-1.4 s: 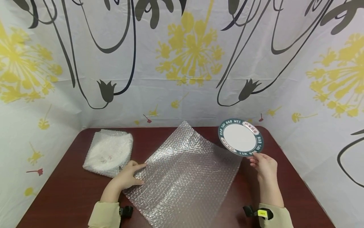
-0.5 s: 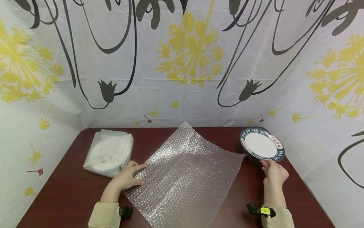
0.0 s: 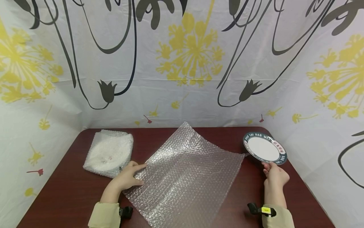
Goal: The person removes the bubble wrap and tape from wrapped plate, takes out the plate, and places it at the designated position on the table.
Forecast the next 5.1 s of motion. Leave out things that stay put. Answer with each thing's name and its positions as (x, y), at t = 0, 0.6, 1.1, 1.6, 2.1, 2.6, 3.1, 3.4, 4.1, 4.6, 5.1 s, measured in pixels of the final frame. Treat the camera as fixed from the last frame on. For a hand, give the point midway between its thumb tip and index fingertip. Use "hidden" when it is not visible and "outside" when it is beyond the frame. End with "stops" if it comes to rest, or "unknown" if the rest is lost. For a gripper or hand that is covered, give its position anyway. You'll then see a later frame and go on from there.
left hand: (149, 174) (149, 174) (149, 174) (149, 174) (149, 174) (148, 173) (147, 171) (145, 170) (125, 159) (102, 156) (88, 157)
right hand: (273, 162) (271, 164) (270, 164) (268, 166) (267, 167) (269, 165) (262, 152) (250, 147) (221, 139) (192, 146) (164, 152)

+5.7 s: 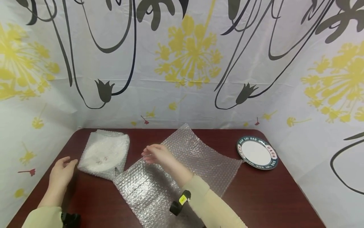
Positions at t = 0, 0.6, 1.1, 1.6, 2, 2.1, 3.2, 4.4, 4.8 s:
left hand: (73, 158) (70, 159) (73, 160) (76, 160) (81, 161) (81, 161) (81, 163) (84, 159) (86, 158)
right hand: (148, 150) (140, 148) (135, 150) (131, 151) (130, 151) (130, 151) (128, 149) (129, 149) (131, 148)

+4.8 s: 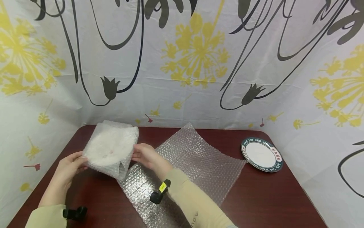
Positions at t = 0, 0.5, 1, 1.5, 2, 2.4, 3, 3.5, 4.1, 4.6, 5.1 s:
bubble-wrapped plate: (111, 148) (116, 147) (126, 147) (135, 148) (148, 151) (158, 154) (176, 159) (184, 165) (187, 167) stops
left hand: (90, 155) (95, 153) (103, 153) (112, 154) (125, 156) (137, 158) (154, 164) (164, 169) (167, 172) stops
right hand: (135, 146) (141, 146) (151, 147) (161, 150) (176, 155) (186, 159) (203, 165) (210, 171) (211, 173) stops

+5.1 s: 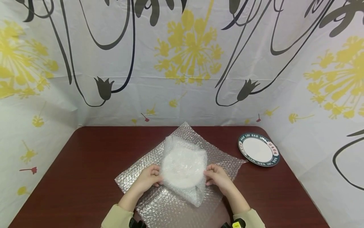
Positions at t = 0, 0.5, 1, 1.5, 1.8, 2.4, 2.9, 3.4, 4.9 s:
left hand: (165, 174) (165, 174) (165, 173) (165, 172) (165, 169) (170, 166) (183, 169) (186, 172) (182, 166)

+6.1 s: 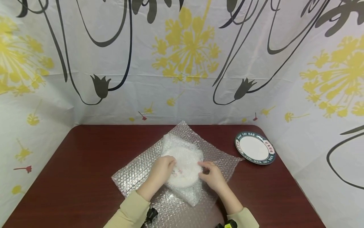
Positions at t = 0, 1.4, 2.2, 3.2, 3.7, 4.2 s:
left hand: (179, 163) (157, 153) (145, 159) (137, 165) (137, 169) (136, 170)

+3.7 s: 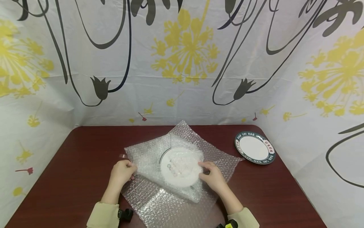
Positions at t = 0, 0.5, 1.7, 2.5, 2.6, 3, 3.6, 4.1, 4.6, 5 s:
right hand: (202, 169) (203, 168) (198, 174) (204, 168) (205, 167) (211, 163) (219, 159) (229, 155) (233, 157) (232, 166)

